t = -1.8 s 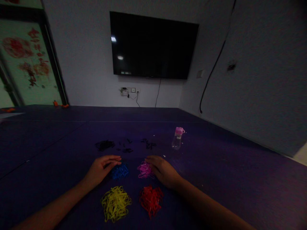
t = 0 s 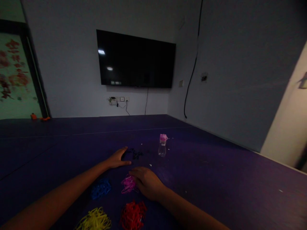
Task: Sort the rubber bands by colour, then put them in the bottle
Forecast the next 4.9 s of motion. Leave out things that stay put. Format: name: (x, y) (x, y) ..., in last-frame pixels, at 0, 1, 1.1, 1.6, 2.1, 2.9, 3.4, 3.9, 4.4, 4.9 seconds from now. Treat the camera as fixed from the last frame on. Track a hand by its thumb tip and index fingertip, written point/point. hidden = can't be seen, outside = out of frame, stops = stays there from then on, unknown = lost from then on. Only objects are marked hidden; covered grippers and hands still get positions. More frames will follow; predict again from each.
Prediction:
black rubber bands: (127, 154) (138, 150) (138, 150) (134, 152) (127, 153) hidden hidden hidden (63, 197) (56, 206)
left hand: (130, 163)/(128, 148) (140, 150)/(139, 149) (140, 150)/(139, 151) (135, 152)/(133, 155) (130, 160)/(128, 145) (143, 153)/(139, 156) (118, 138)/(115, 146) unknown

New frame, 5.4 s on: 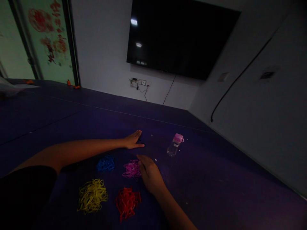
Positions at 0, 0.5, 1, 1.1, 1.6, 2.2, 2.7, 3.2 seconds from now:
left hand: (143, 146)/(142, 134) (148, 143)/(143, 143) (130, 137)/(124, 140) (115, 138)/(107, 143) (90, 149)/(80, 153) (130, 141)/(129, 145) (125, 139)/(126, 141) (137, 138)/(138, 140)

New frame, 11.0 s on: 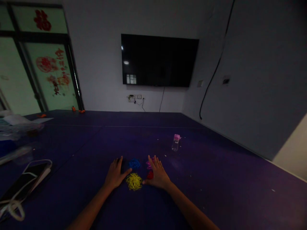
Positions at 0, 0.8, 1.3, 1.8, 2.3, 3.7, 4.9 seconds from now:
black rubber bands: (118, 163) (139, 156) (140, 156) (142, 153) hidden hidden hidden
blue rubber bands: (134, 164) (143, 161) (144, 158) (143, 157) (144, 151) hidden (142, 157)
pink rubber bands: (150, 164) (149, 157) (150, 158) (149, 154) (149, 154) hidden hidden
yellow rubber bands: (134, 181) (134, 181) (139, 172) (144, 164) (142, 160) (144, 165) (142, 167)
red rubber bands: (150, 176) (149, 166) (152, 163) (151, 163) (149, 163) (150, 162) (150, 166)
left hand: (130, 170)/(122, 158) (135, 150)/(137, 147) (131, 149)/(138, 150) (147, 170)/(141, 150) (144, 156)/(145, 146) (148, 180)/(150, 154) (147, 164)/(144, 150)
right hand: (143, 186)/(149, 158) (144, 159)/(145, 148) (134, 176)/(130, 174) (148, 153)/(148, 149) (150, 148)/(147, 142) (149, 152)/(146, 148) (144, 158)/(142, 151)

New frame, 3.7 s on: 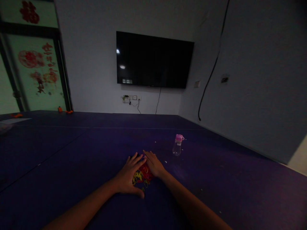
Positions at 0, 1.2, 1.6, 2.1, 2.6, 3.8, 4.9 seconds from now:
pink rubber bands: hidden hidden hidden hidden (142, 165) (143, 173) (141, 170)
left hand: (144, 198)/(146, 160) (142, 175)/(138, 155) (143, 176)/(139, 154) (143, 179)/(141, 158) (136, 162)/(138, 159) (138, 194)/(140, 154) (139, 174)/(142, 157)
right hand: (144, 157)/(141, 153) (139, 167)/(136, 157) (141, 163)/(136, 157) (138, 173)/(135, 163) (141, 161)/(138, 157) (141, 194)/(134, 164) (175, 139)/(182, 133)

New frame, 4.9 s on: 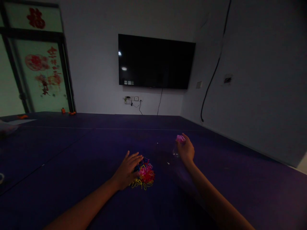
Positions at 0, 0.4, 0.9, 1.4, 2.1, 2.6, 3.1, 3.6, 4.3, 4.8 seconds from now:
blue rubber bands: (141, 164) (141, 164) (141, 164) (141, 164) (141, 164) (141, 164) (141, 164) (141, 164) (141, 164) (133, 163)
small clear plastic bottle: (177, 149) (139, 151) (133, 163) (131, 163) (131, 163) (131, 163) (130, 169) (130, 168) (124, 153) (119, 151)
pink bottle cap: (180, 139) (152, 144) (143, 158) (140, 157) (138, 157) (139, 159) (139, 167) (139, 164) (157, 161) (165, 160)
left hand: (141, 175)/(144, 158) (139, 166)/(134, 147) (136, 166)/(136, 157) (134, 164)/(134, 157) (134, 163)/(134, 158) (134, 164)/(134, 160) (137, 171)/(138, 170) (136, 170)/(134, 165) (128, 153)/(125, 151) (124, 151)/(120, 148)
right hand: (178, 140)/(185, 134) (149, 145)/(152, 137) (137, 156)/(138, 160) (139, 161)/(136, 156) (140, 161)/(132, 161) (136, 162)/(132, 159) (140, 167)/(131, 172) (134, 174)/(131, 154) (163, 161)/(159, 158) (124, 200)/(118, 189)

